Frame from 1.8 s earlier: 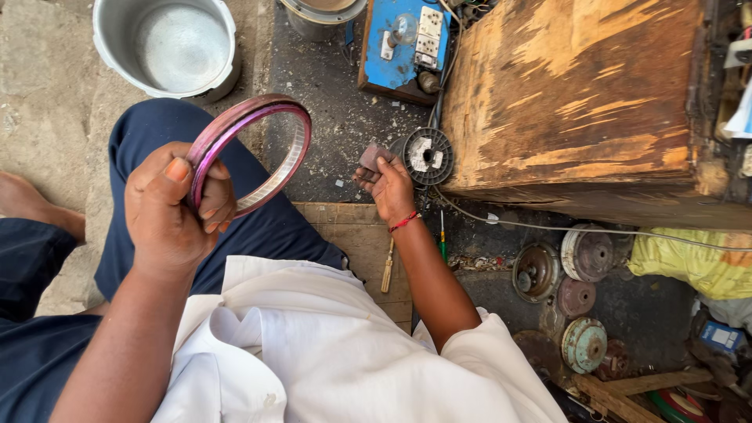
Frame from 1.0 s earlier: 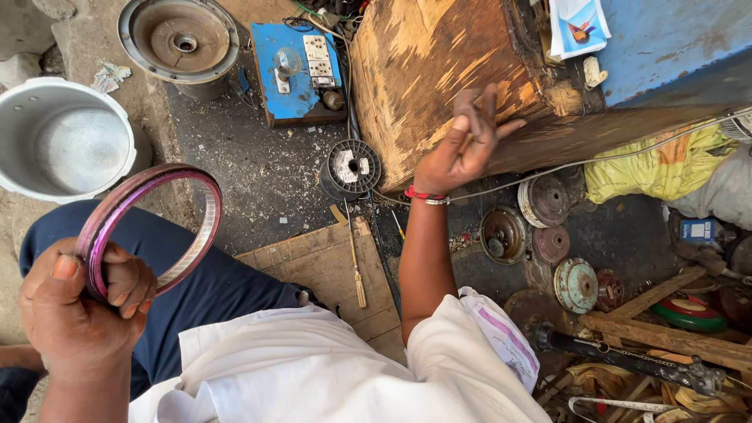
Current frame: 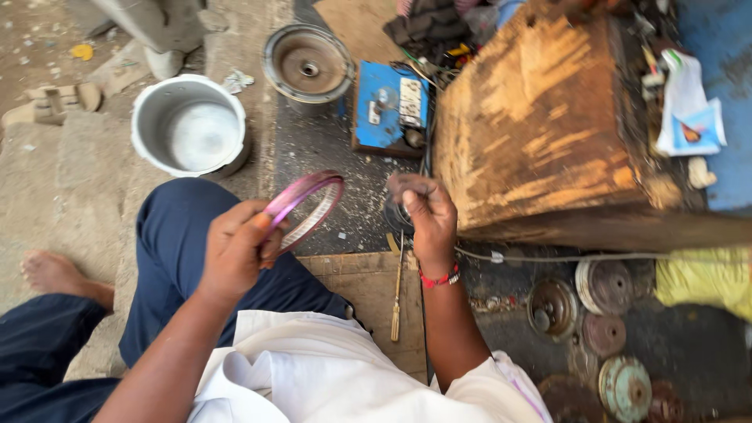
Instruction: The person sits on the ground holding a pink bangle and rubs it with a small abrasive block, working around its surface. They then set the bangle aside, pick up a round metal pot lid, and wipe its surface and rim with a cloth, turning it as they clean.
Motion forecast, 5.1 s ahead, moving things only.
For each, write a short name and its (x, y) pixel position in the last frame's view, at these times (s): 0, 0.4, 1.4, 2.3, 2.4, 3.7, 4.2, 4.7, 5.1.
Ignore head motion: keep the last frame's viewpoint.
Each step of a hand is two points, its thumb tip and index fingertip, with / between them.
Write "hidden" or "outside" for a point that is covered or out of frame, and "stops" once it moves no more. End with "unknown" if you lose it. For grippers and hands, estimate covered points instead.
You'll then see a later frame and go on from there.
small brown abrasive block: (405, 188) (346, 181) (333, 173) (331, 181) (330, 181) (343, 185) (344, 180) (357, 170) (349, 180)
left hand: (262, 215)/(282, 227) (274, 211)/(293, 222) (272, 202)/(292, 216) (275, 207)/(296, 214) (277, 208)/(297, 214) (283, 211)/(304, 216) (279, 210)/(301, 214) (279, 214)/(302, 227) (276, 213)/(299, 227)
right hand: (405, 191)/(401, 187) (351, 184)/(346, 172) (324, 180)/(325, 172) (316, 190)/(319, 179) (314, 191)/(316, 180) (327, 189)/(326, 181) (329, 182)/(330, 176) (340, 173)/(342, 172) (336, 180)/(336, 177)

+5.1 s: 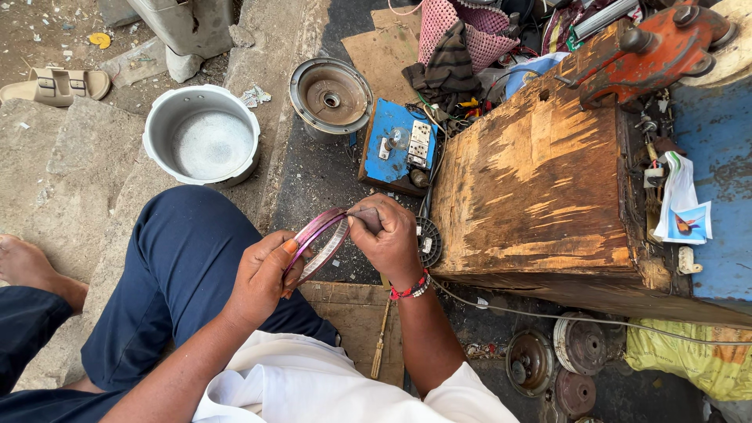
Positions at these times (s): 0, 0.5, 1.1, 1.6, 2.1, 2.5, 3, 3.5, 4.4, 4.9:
pink metallic bangle ring: (315, 244) (315, 242) (325, 248) (322, 248) (313, 244) (306, 231) (305, 200) (297, 192) (280, 190) (267, 208)
small brown abrasive block: (365, 219) (367, 212) (377, 206) (376, 215) (373, 213) (367, 216) (356, 227) (339, 240) (327, 257) (502, 260)
left hand: (289, 240)/(308, 257) (289, 240)/(308, 256) (294, 245)/(311, 261) (286, 242)/(307, 257) (269, 236)/(291, 251) (250, 222)/(277, 236) (245, 183)/(272, 196) (240, 176)/(268, 188) (222, 179)/(251, 186) (206, 195)/(231, 217)
right hand: (352, 217)/(354, 214) (355, 213)/(357, 209) (362, 205)/(362, 204) (360, 219)/(362, 218) (359, 217)/(361, 215) (352, 220)/(354, 220) (344, 229)/(348, 226) (328, 237)/(333, 239) (322, 251)/(325, 248) (506, 256)/(509, 256)

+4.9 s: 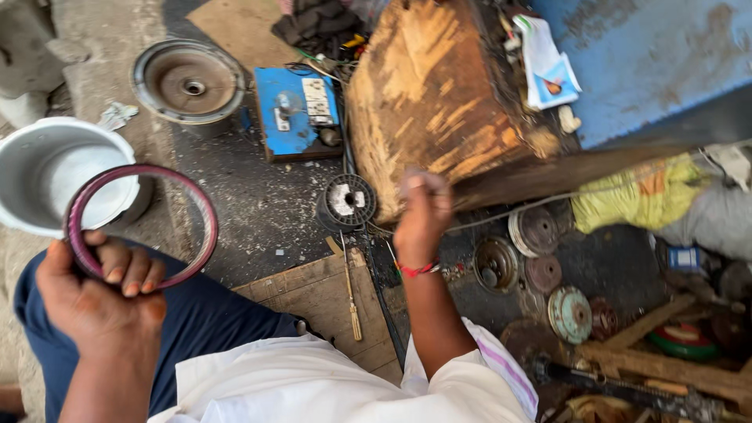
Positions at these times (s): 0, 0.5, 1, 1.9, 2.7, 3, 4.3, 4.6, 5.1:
pink metallic bangle ring: (142, 229) (157, 226) (165, 230) (180, 234) (195, 236) (191, 243) (203, 252) (203, 251) (208, 246)
small brown abrasive block: (415, 186) (515, 167) (506, 171) (421, 173) (469, 194) (491, 183) (223, 228) (226, 225) (227, 214)
left hand: (54, 243)/(98, 256) (73, 240)/(118, 253) (85, 243)/(125, 255) (105, 244)/(143, 254) (123, 246)/(160, 258) (120, 253)/(155, 263) (179, 255)/(208, 263) (181, 257)/(210, 264) (191, 264)/(218, 271)
right hand: (417, 180)/(420, 179) (512, 157)/(513, 154) (507, 166)/(505, 167) (432, 171)/(432, 167) (466, 191)/(468, 187) (491, 183)/(490, 178) (221, 232)/(200, 231) (221, 238)/(208, 233) (223, 225)/(210, 217)

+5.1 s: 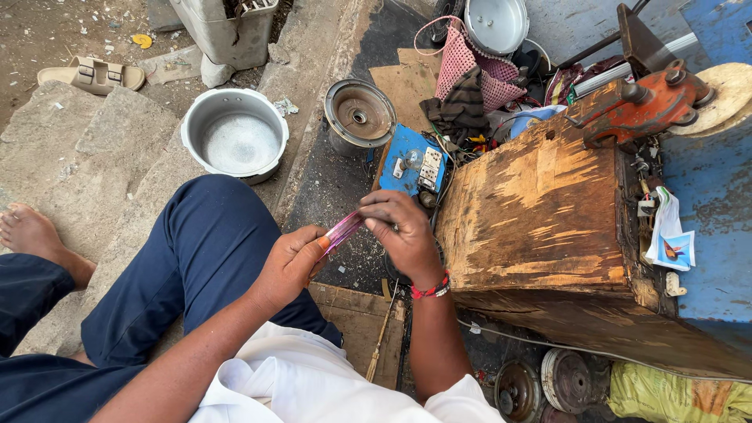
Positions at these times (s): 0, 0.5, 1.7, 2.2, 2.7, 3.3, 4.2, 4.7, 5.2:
pink metallic bangle ring: (338, 231) (331, 236) (340, 230) (321, 232) (320, 216) (311, 218) (320, 209) (316, 200) (308, 197)
small brown abrasive block: (375, 216) hidden (369, 205) (356, 213) (346, 220) (365, 210) (343, 232) (312, 233) (310, 227)
left hand: (323, 238)/(331, 255) (319, 245)/(327, 249) (323, 246)/(332, 248) (303, 240)/(317, 247) (276, 210)/(294, 216) (274, 196)/(295, 205) (316, 193)/(322, 204) (308, 186)/(315, 197) (297, 180)/(306, 191)
right hand: (366, 222)/(363, 212) (358, 241)/(343, 228) (372, 220)/(358, 199) (352, 227)/(340, 207) (360, 225)/(348, 208) (370, 210)/(366, 200) (339, 228)/(339, 221) (309, 234)/(303, 225) (307, 236)/(304, 220)

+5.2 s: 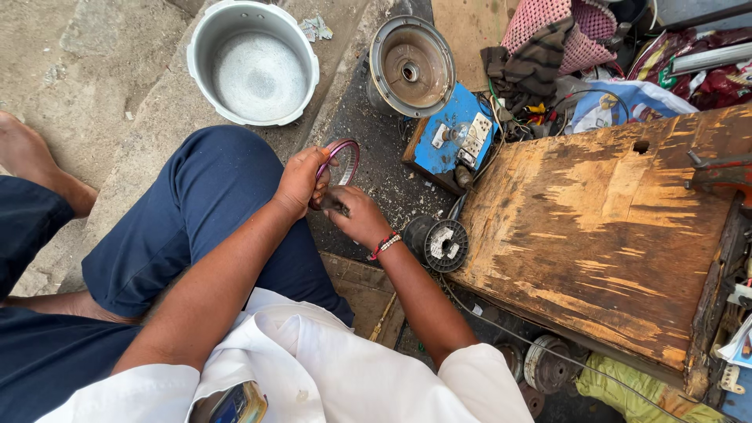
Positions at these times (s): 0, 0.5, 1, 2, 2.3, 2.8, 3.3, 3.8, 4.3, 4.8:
pink metallic bangle ring: (335, 172) (339, 180) (338, 182) (333, 187) (333, 181) (334, 182) (345, 186) (354, 170) (371, 144) (373, 131)
small brown abrasive block: (333, 204) (324, 209) hidden hidden hidden (321, 209) (318, 210) (331, 200) (347, 181) (349, 171)
left hand: (326, 150)/(334, 164) (334, 155)/(336, 171) (327, 152)/(338, 168) (327, 152)/(337, 167) (321, 148)/(333, 163) (324, 147)/(334, 163) (335, 151)/(340, 169) (346, 131)/(350, 150) (355, 106)/(365, 122) (350, 77)/(361, 102)
right hand: (328, 215)/(326, 196) (320, 215)/(320, 207) (326, 218)/(318, 202) (334, 214)/(318, 205) (335, 222)/(321, 203) (320, 216)/(325, 212) (319, 221)/(326, 213) (324, 209)/(336, 204) (339, 186)/(346, 173) (339, 175)/(351, 174)

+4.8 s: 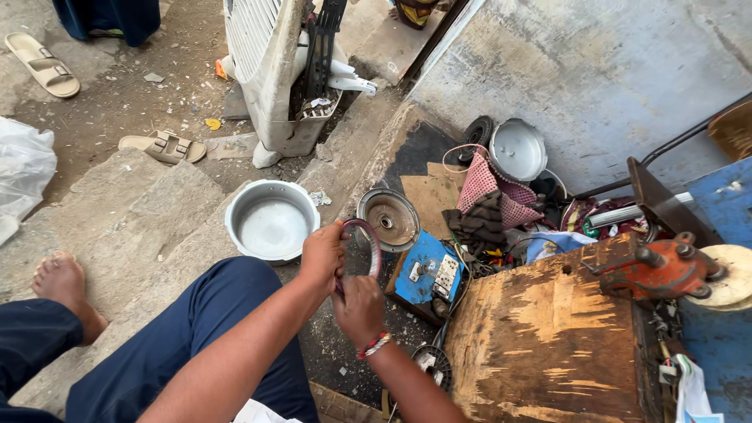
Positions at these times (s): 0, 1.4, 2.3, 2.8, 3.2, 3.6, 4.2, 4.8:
pink metallic bangle ring: (357, 255) (390, 266) (409, 270) (402, 255) (411, 268) (421, 276) (399, 250) (397, 275)
left hand: (341, 219)/(349, 235) (391, 234)/(384, 250) (413, 250)/(406, 248) (400, 225)/(393, 241) (416, 244)/(406, 248) (424, 267)/(412, 258) (397, 219)/(389, 235) (411, 254)/(394, 254)
right hand: (330, 290)/(340, 291) (358, 300)/(356, 289) (350, 294)/(356, 286) (351, 290)/(358, 284) (349, 296)/(356, 290) (350, 295)/(355, 281) (356, 281)/(363, 277) (355, 298)/(356, 289)

